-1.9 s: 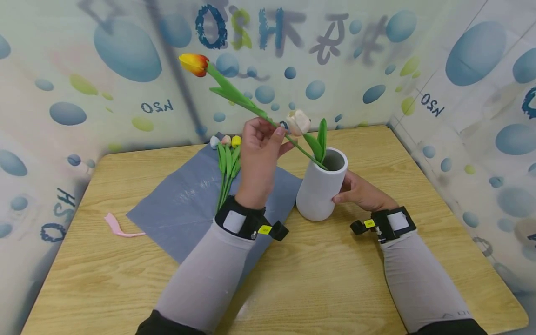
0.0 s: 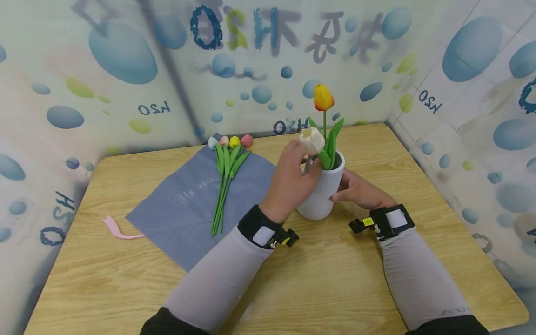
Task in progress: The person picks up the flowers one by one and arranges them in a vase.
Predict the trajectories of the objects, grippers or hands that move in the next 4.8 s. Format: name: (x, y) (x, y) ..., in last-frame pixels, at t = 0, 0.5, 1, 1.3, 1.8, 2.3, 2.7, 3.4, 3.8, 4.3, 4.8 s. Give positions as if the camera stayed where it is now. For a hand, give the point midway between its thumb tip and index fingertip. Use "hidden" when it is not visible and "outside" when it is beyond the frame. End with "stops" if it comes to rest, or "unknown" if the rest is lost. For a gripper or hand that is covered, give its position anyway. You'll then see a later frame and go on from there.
pale blush tulip: (226, 168) (226, 168) (226, 168) (226, 168) (226, 168) (226, 168) (226, 168) (223, 169) (221, 168) (213, 165) (203, 144)
left hand: (315, 159) (309, 156) (270, 156) (240, 151) (214, 155) (216, 172) (216, 176) (213, 177) (210, 185) (207, 178) (204, 152)

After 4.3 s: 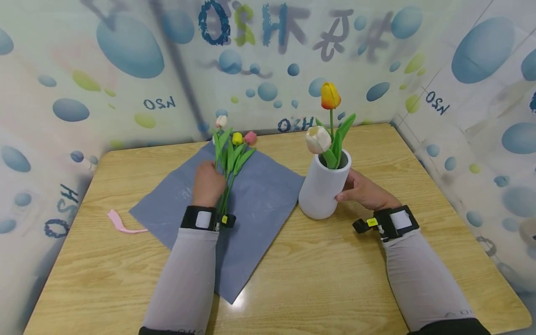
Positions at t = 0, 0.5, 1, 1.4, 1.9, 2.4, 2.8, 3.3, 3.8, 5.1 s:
pale blush tulip: (220, 162) (211, 141) (213, 134) (218, 137) (217, 137) (217, 136) (234, 126) (243, 119) (252, 110) (304, 117)
left hand: (211, 175) (209, 149) (218, 141) (219, 142) (217, 142) (216, 138) (231, 126) (245, 122) (262, 118) (311, 142)

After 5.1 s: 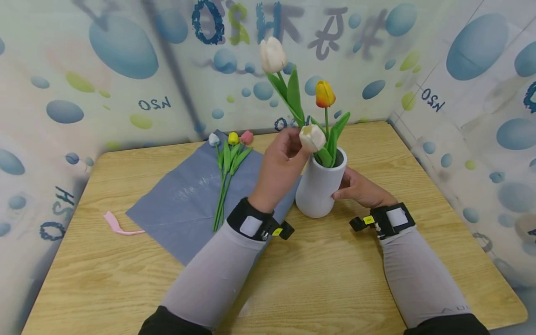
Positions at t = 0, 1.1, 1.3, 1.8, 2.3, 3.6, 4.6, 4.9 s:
pale blush tulip: (299, 116) (315, 140) stops
yellow tulip: (228, 170) (228, 170) (228, 170) (228, 170) (228, 170) (228, 170) (219, 169) (216, 169)
left hand: (306, 141) (300, 147) (286, 142) (233, 137) (210, 141) (219, 175) stops

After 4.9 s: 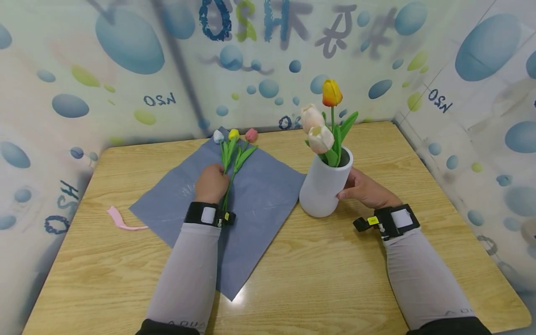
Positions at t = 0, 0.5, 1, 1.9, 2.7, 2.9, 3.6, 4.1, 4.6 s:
yellow tulip: (226, 167) (222, 163) (221, 148) (215, 137) (221, 140) (226, 140) (239, 126) (249, 111) (289, 106)
left hand: (220, 174) (214, 165) (215, 151) (218, 142) (219, 140) (223, 140) (243, 126) (264, 118) (301, 128)

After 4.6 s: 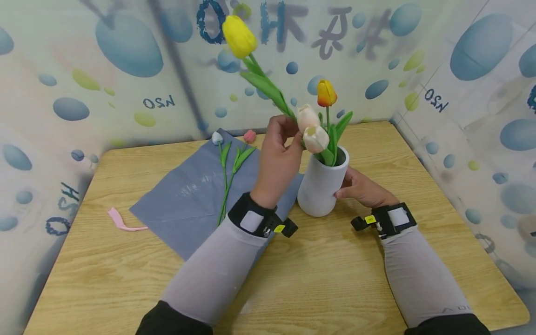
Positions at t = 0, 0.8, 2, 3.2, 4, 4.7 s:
yellow tulip: (284, 107) (303, 114) (319, 128) (327, 128) stops
left hand: (297, 128) (310, 137) (307, 143) (284, 149) (220, 145) (220, 162)

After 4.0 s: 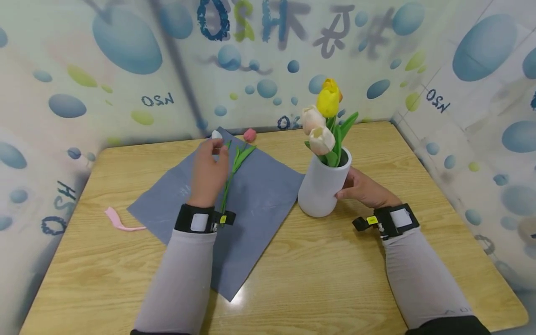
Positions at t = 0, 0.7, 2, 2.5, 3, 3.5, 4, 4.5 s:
rose pink tulip: (234, 170) (234, 170) (234, 172) (233, 171) (233, 165) (238, 147) (230, 137) (223, 137)
left hand: (220, 144) (220, 162) (228, 176) (226, 174) (227, 168) (234, 155) (234, 146) (229, 142)

